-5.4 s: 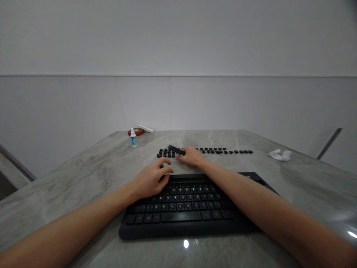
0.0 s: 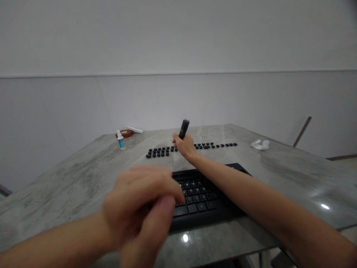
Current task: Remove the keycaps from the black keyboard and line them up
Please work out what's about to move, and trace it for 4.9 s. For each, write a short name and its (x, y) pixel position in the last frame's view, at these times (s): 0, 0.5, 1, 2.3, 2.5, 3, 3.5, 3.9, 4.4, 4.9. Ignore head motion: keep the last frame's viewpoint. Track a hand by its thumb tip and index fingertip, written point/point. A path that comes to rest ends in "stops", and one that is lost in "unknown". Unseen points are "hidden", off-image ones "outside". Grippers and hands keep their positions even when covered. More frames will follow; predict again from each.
black pen-shaped keycap puller: (184, 130) (190, 155) (185, 171) (184, 175) (184, 174) (184, 174) (184, 176) (184, 175) (185, 176) (187, 178)
left hand: (161, 177)/(168, 186) (167, 169)/(169, 171) (161, 188)/(163, 187) (159, 195)/(159, 194) (159, 194)/(159, 194) (159, 194)/(159, 193) (160, 194)/(160, 192) (160, 193)/(161, 190) (162, 191)/(162, 189) (165, 189)/(164, 186)
right hand: (173, 134)/(172, 143) (168, 167)/(171, 174) (165, 185)/(164, 187) (167, 192)/(161, 191) (167, 192)/(161, 191) (166, 191)/(161, 192) (165, 193)/(163, 193) stops

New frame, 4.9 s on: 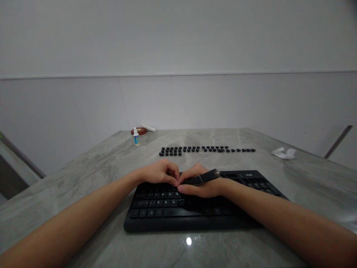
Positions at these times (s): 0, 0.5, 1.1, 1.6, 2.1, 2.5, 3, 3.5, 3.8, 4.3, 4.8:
black pen-shaped keycap puller: (201, 179) (201, 176) (203, 185) (200, 185) (198, 183) (197, 171) (197, 171) (195, 169) (195, 174) (201, 159) (206, 161)
left hand: (179, 187)/(177, 184) (180, 186)/(177, 184) (182, 187)/(178, 185) (179, 186)/(178, 185) (180, 186)/(177, 184) (178, 186)/(177, 187) (178, 191)/(175, 187) (179, 192)/(177, 193) (179, 191)/(176, 193) (179, 187)/(184, 190) (176, 177)/(181, 174)
right hand: (180, 190)/(178, 189) (179, 186)/(179, 189) (186, 198)/(181, 193) (180, 196)/(182, 194) (176, 198)/(181, 198) (176, 186)/(188, 192) (176, 186)/(185, 192) (178, 183)/(183, 190) (176, 185)/(179, 191) (187, 172)/(194, 176) (187, 169)/(196, 174)

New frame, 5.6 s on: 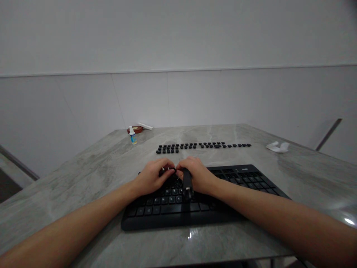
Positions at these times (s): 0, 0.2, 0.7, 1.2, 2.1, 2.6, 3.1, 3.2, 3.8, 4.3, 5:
black pen-shaped keycap puller: (187, 181) (186, 184) (188, 179) (188, 159) (180, 143) (181, 146) (180, 146) (180, 146) (183, 141) (200, 129) (197, 162)
small black keycap: (175, 171) (175, 170) (174, 168) (172, 167) (182, 153) stops
left hand: (173, 171)/(174, 171) (173, 170)/(174, 170) (172, 173)/(178, 167) (174, 173)/(175, 165) (166, 166)/(173, 160) (165, 166)/(172, 160) (165, 165)/(172, 160) (166, 166)/(173, 160) (166, 166)/(173, 159) (167, 169)/(175, 167) (173, 169)/(179, 170)
right hand: (177, 173)/(177, 175) (176, 175)/(177, 177) (177, 170)/(178, 174) (176, 163)/(179, 169) (184, 149)/(186, 151) (183, 152)/(184, 151) (184, 153)/(184, 153) (184, 152)/(184, 153) (182, 146)/(186, 149) (187, 131)/(186, 143) (181, 169)/(182, 173)

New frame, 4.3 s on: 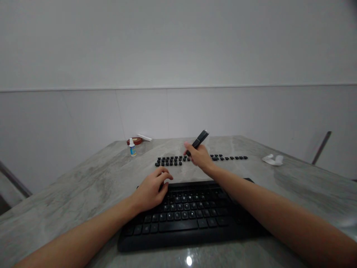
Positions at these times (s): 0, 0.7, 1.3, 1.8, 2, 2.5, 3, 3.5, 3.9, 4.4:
black pen-shaped keycap puller: (197, 142) (195, 176) (198, 186) (200, 193) (200, 193) (200, 200) (196, 191) (197, 184) (199, 194) (201, 201)
left hand: (166, 182)/(173, 180) (171, 183)/(178, 184) (174, 198)/(173, 203) (174, 201)/(175, 205) (175, 199)/(174, 205) (172, 203)/(172, 208) (172, 197)/(174, 201) (174, 193)/(175, 198) stops
right hand: (185, 144)/(184, 156) (179, 182)/(180, 187) (179, 197)/(181, 200) (181, 202)/(184, 204) (181, 201)/(183, 203) (180, 208)/(182, 206) (178, 200)/(180, 199) (178, 198)/(177, 199) (181, 203)/(180, 204) (183, 209)/(183, 208)

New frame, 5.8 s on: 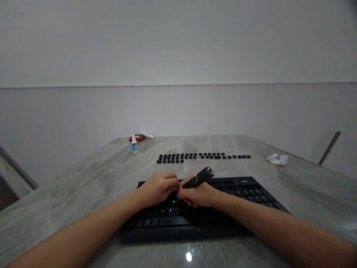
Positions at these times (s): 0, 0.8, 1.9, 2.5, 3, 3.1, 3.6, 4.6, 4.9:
black pen-shaped keycap puller: (197, 179) (199, 176) (196, 176) (199, 176) (198, 175) (199, 175) (209, 170) (203, 185) (205, 186)
small black keycap: hidden hidden hidden hidden hidden hidden (185, 184) (180, 177) (179, 177)
left hand: (178, 186)/(179, 192) (177, 200)/(184, 200) (177, 193)/(178, 200) (180, 197)/(182, 201) (180, 199)/(182, 201) (181, 198)/(183, 201) (181, 194)/(186, 193) (177, 181)/(180, 173) (178, 181)/(181, 175)
right hand: (181, 197)/(187, 202) (179, 191)/(185, 196) (172, 200)/(187, 204) (176, 194)/(186, 198) (177, 185)/(185, 198) (180, 184)/(188, 196) (184, 178)/(193, 189) (181, 179)/(184, 185) (182, 179)/(183, 184)

